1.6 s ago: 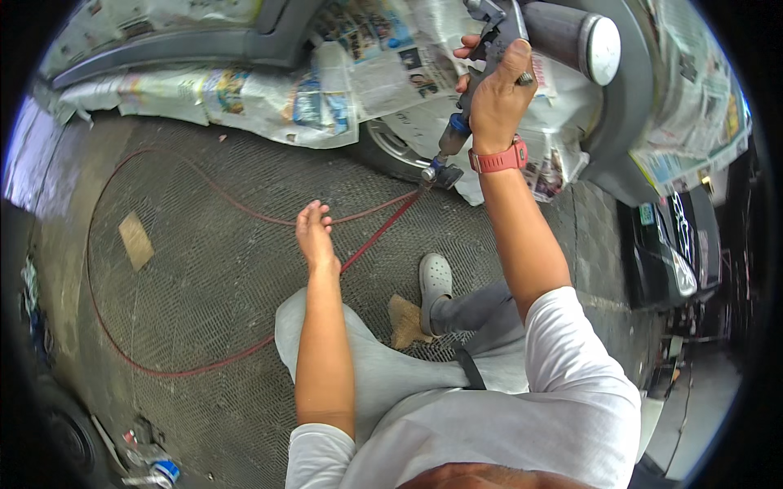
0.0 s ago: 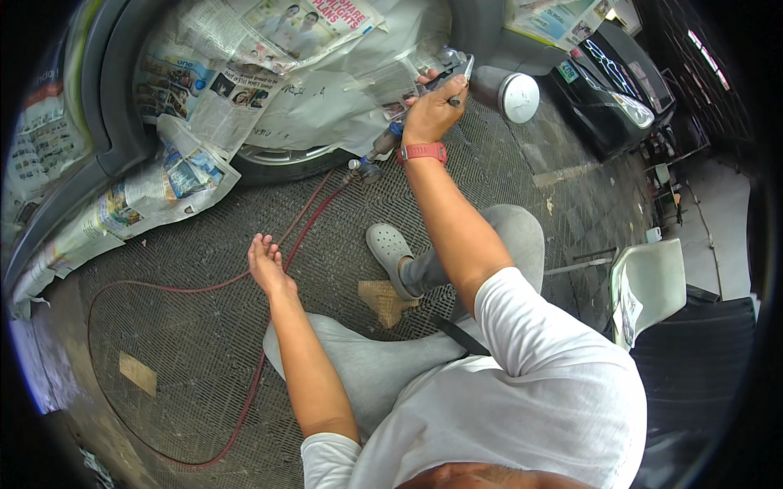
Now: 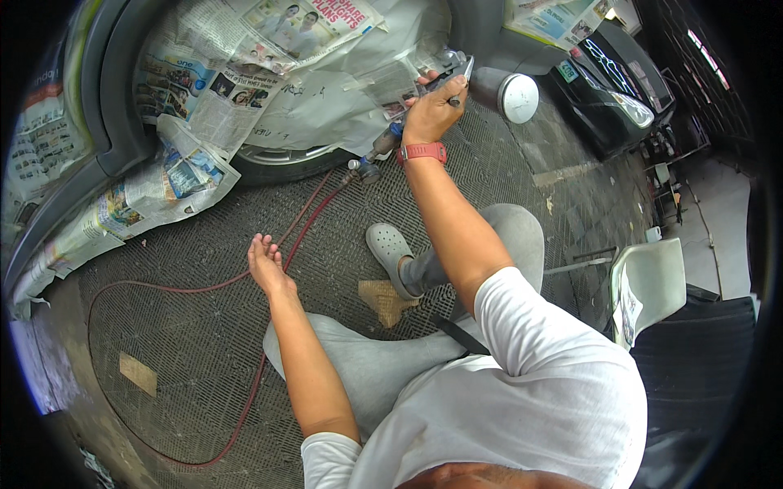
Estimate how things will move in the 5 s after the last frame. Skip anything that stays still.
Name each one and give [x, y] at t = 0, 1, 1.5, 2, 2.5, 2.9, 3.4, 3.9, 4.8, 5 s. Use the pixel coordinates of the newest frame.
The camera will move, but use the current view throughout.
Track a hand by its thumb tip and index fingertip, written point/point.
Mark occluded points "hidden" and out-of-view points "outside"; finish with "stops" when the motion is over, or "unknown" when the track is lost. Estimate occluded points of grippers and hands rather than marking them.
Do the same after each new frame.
metal paint spray gun with cup: [450, 81] [496, 122] [482, 95] [458, 93] [468, 85] [435, 47] [200, 89] [276, 4] outside outside
red air hose: [261, 364] [291, 397] [292, 412] [277, 351] [267, 350] [274, 374] [274, 428] [252, 428] hidden hidden
left hand: [254, 239]/[259, 234] [447, 157]/[454, 169] [374, 181]/[379, 181] [300, 222]/[303, 223] [284, 227]/[286, 228] [276, 232]/[277, 233] [256, 251]/[260, 250] [271, 240]/[276, 239] outside outside
right hand: [460, 78]/[457, 66] [513, 119]/[489, 114] [494, 93]/[469, 92] [468, 89]/[449, 86] [481, 82]/[456, 75] [457, 49]/[413, 43] [182, 107]/[187, 79] outside/[250, 20] outside outside

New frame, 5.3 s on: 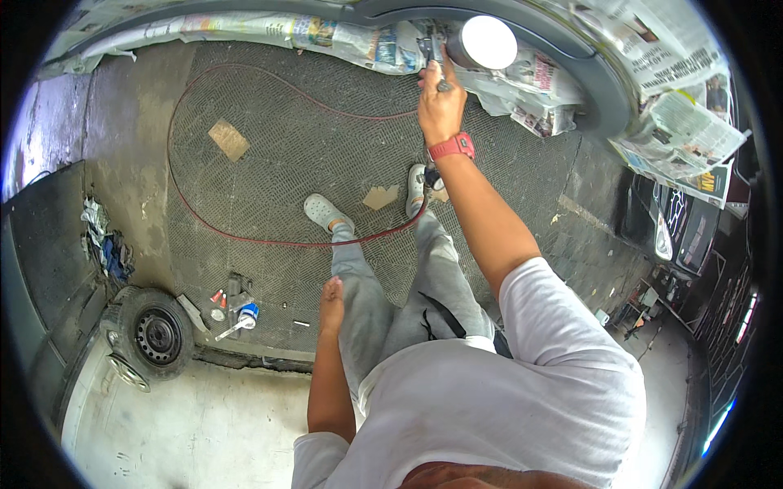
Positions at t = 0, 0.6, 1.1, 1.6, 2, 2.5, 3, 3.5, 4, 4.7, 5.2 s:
metal paint spray gun with cup: [440, 59] [476, 69] [602, 137] [427, 30] [354, 28] [495, 32] [534, 46] [506, 22] [635, 124] [550, 76] [637, 152]
red air hose: [294, 244] [263, 243] [287, 252] [261, 254] [251, 248] [248, 256] [237, 265] [236, 273] [278, 270] [301, 287] [459, 292]
left hand: [339, 282]/[336, 278] [305, 302]/[306, 302] [288, 274]/[289, 271] [287, 291]/[288, 288] [288, 309]/[290, 308] [284, 283]/[286, 280] [270, 277]/[271, 275] [268, 283]/[270, 283] [268, 266]/[269, 265] [309, 242]/[305, 237] [431, 281]/[421, 255]
right hand: [431, 65]/[441, 52] [477, 58]/[463, 65] [618, 134]/[593, 121] [410, 30]/[420, 30] [338, 28]/[356, 24] [500, 27]/[478, 37] [539, 39]/[506, 40] [515, 14]/[482, 24] [652, 128]/[618, 111] [561, 80]/[533, 69] [652, 161]/[627, 137]

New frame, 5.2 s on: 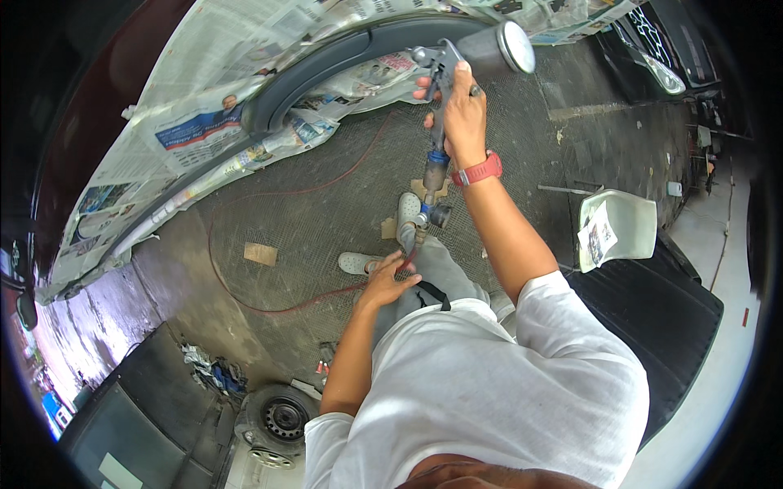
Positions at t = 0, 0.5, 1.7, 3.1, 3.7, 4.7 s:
metal paint spray gun with cup: [448, 71] [530, 54] [473, 78] [502, 90] [537, 83] [519, 41]
red air hose: [355, 289] [383, 294] [464, 326] [474, 313] [472, 321] [485, 302]
left hand: [416, 278]/[403, 262] [398, 297]/[383, 294] [468, 322]/[466, 336] [479, 302]/[471, 314] [478, 313]/[468, 327] [492, 293]/[482, 307]
right hand: [463, 63]/[434, 68] [545, 44]/[518, 50] [480, 76]/[454, 76] [508, 96]/[498, 85] [548, 81]/[526, 80] [529, 41]/[503, 37]

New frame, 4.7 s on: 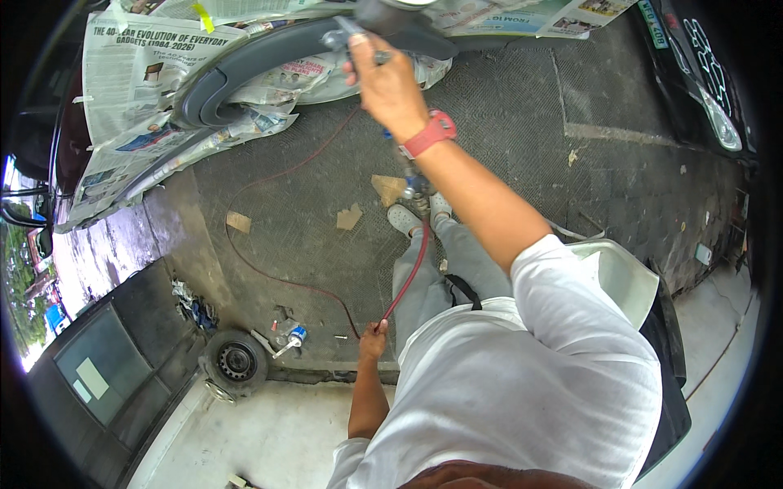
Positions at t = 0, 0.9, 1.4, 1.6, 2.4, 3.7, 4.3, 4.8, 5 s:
metal paint spray gun with cup: [360, 39] [480, 70] [514, 91] [532, 85] [506, 89] [538, 94] [490, 94] [530, 95] [494, 93]
red air hose: [379, 325] [373, 317] [397, 272] [403, 228] [421, 151] stops
left hand: [386, 319]/[379, 327] [377, 312]/[368, 321] [410, 267]/[391, 272] [420, 226]/[402, 226] [430, 150]/[413, 146] [434, 150]/[420, 147] [433, 151]/[419, 148] unknown
right hand: [353, 39]/[351, 35] [489, 68]/[469, 69] [517, 96]/[507, 82] [537, 94]/[530, 79] [517, 95]/[501, 80] [541, 100]/[530, 87] [497, 103]/[491, 85] [531, 101]/[523, 89] [496, 101]/[494, 84]

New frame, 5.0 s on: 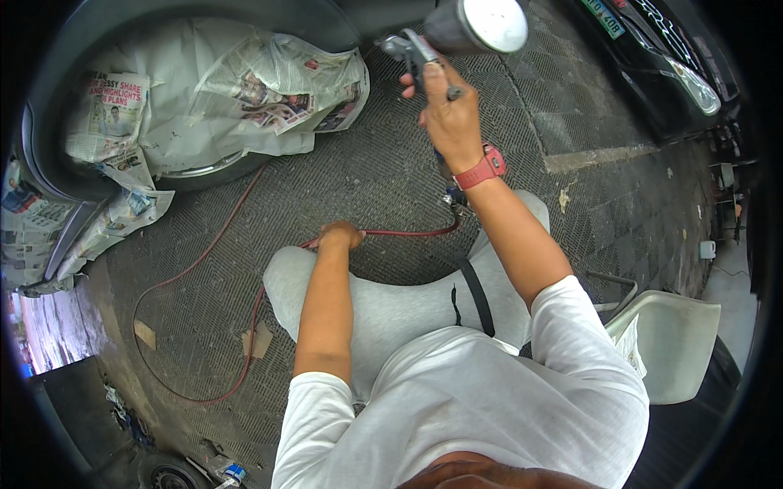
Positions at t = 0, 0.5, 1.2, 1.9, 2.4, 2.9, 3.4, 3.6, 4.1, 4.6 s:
metal paint spray gun with cup: [420, 56] [497, 64] [430, 76] [425, 91] [450, 85] [432, 93] [472, 84] [428, 82] [413, 84] [380, 77]
red air hose: [345, 233] [347, 233] [338, 240] [319, 254] [330, 252] [337, 251] [329, 248] [312, 254] [306, 257] [304, 252]
right hand: [427, 64]/[418, 44] [501, 66]/[481, 63] [435, 81]/[425, 70] [439, 75]/[413, 74] [445, 82]/[447, 66] [430, 102]/[433, 77] [478, 76]/[463, 67] [441, 81]/[419, 76] [427, 82]/[401, 81] [389, 77]/[370, 70]

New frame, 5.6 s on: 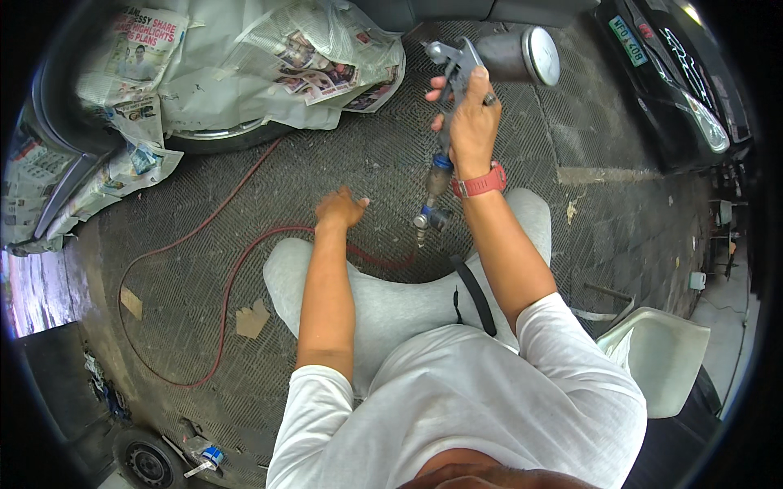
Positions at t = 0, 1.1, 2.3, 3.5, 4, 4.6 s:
metal paint spray gun with cup: [465, 68] [378, 50] outside [542, 52] [563, 74] [464, 133]
red air hose: [300, 227] [261, 225] [253, 263] [383, 261] [378, 240] [264, 286]
left hand: [366, 200]/[342, 190] [337, 160]/[331, 166] [328, 158]/[326, 162] [367, 154]/[362, 156] [374, 158]/[366, 159] [386, 169]/[376, 167]
right hand: [479, 67]/[449, 65] [382, 59]/[373, 43] outside [568, 50]/[526, 41] [572, 75]/[547, 68] [465, 127]/[458, 126]

